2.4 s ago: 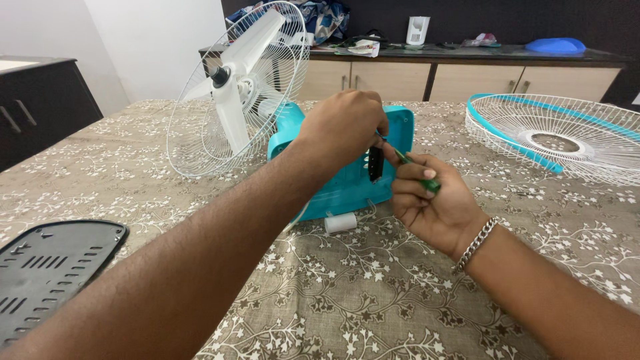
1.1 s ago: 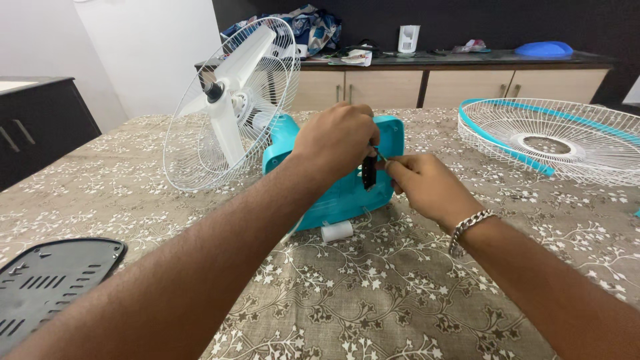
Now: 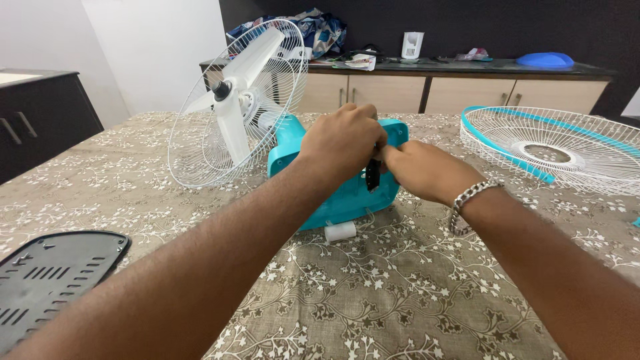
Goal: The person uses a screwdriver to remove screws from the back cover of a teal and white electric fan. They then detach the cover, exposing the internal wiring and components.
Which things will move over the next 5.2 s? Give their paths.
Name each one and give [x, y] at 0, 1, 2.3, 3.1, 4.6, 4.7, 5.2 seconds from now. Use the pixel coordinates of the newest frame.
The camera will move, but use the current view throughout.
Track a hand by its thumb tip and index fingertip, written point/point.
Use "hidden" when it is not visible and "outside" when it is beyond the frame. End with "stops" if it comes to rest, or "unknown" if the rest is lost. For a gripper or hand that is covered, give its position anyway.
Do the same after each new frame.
right hand: [385, 150]/[394, 178] [403, 165]/[383, 176] [403, 163]/[397, 171] [397, 174]/[382, 183] [389, 176]/[396, 189] [391, 167]/[388, 185] [414, 164]/[390, 166]

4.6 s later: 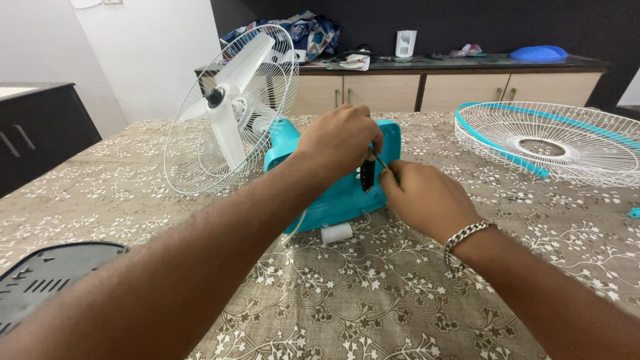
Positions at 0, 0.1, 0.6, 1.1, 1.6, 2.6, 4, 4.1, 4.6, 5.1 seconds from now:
green-handled screwdriver: [388, 170] [386, 166] [402, 174] [390, 164] [392, 167] [391, 166] [399, 168] [400, 167] [400, 166] [387, 159]
right hand: [386, 174]/[393, 187] [387, 165]/[385, 184] [410, 162]/[386, 164] [385, 168]/[386, 182] [387, 171]/[389, 184] [387, 173]/[387, 185] [404, 158]/[374, 168] [404, 158]/[374, 163] [405, 154]/[371, 156] [389, 164]/[388, 182]

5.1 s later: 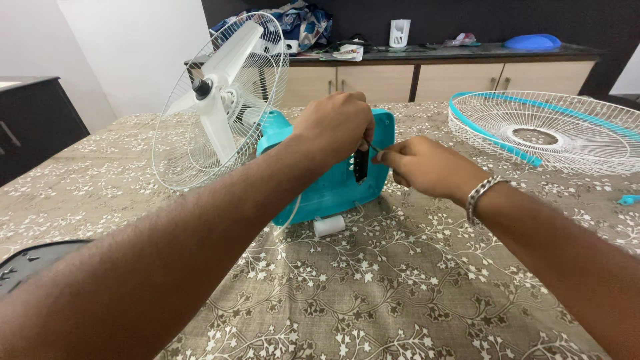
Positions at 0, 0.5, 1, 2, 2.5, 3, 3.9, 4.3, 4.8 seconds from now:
green-handled screwdriver: [379, 151] [396, 160] [396, 163] [396, 157] [389, 166] [393, 164] [388, 169] [388, 169] [392, 165]
right hand: [382, 155]/[381, 174] [393, 147]/[376, 164] [388, 149]/[380, 160] [396, 146]/[373, 156] [388, 152]/[375, 171] [387, 151]/[374, 164] [397, 151]/[363, 172] [395, 152]/[363, 173] [392, 151]/[368, 167]

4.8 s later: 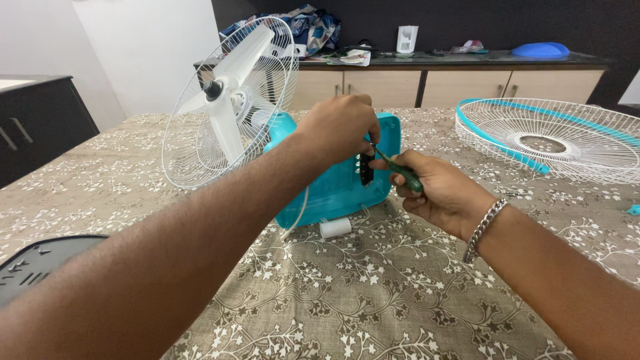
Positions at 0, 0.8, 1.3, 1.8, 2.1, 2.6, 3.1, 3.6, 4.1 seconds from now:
green-handled screwdriver: [398, 168] [395, 169] [402, 171] [401, 171] [402, 172] [405, 169] [405, 165] [406, 166] [413, 157]
right hand: [399, 154]/[374, 170] [396, 159]/[390, 164] [397, 160]/[391, 163] [392, 158]/[388, 163] [394, 160]/[391, 164] [401, 156]/[396, 164] [390, 166]/[404, 157] [403, 170]/[402, 171] [409, 157]/[406, 169]

